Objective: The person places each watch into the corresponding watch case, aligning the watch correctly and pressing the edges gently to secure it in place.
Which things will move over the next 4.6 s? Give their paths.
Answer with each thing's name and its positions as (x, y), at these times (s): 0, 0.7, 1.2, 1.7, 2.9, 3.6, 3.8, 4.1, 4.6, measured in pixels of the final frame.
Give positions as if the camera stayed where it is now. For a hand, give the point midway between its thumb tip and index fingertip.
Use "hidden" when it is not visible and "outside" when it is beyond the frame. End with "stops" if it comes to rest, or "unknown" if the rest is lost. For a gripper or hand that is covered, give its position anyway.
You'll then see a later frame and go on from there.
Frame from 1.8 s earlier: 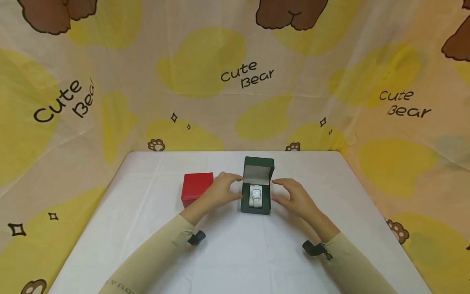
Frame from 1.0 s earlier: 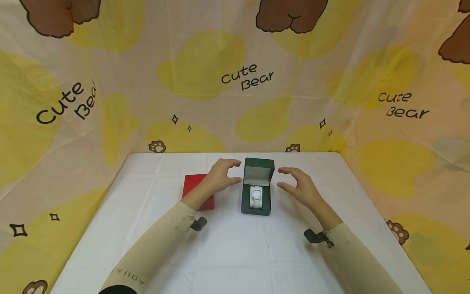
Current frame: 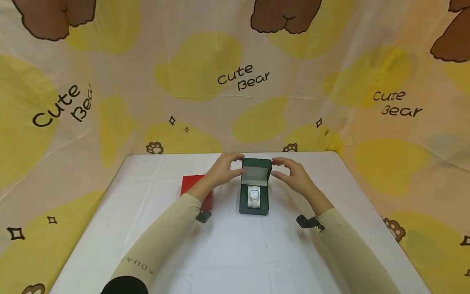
left hand: (242, 164) (242, 162) (243, 163) (243, 166) (242, 174) (241, 177) (241, 179) stops
right hand: (270, 166) (268, 165) (268, 166) (268, 168) (268, 176) (269, 180) (269, 181) stops

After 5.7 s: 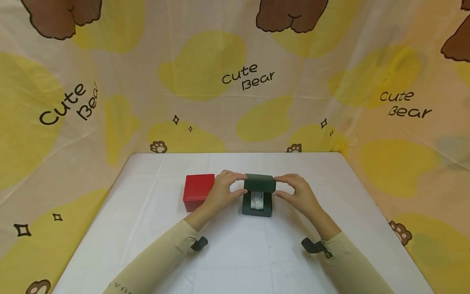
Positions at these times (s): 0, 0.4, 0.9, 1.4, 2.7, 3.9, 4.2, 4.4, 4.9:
left hand: (244, 184) (245, 183) (244, 183) (244, 186) (244, 192) (244, 199) stops
right hand: (272, 187) (272, 186) (272, 187) (272, 190) (271, 195) (271, 199) stops

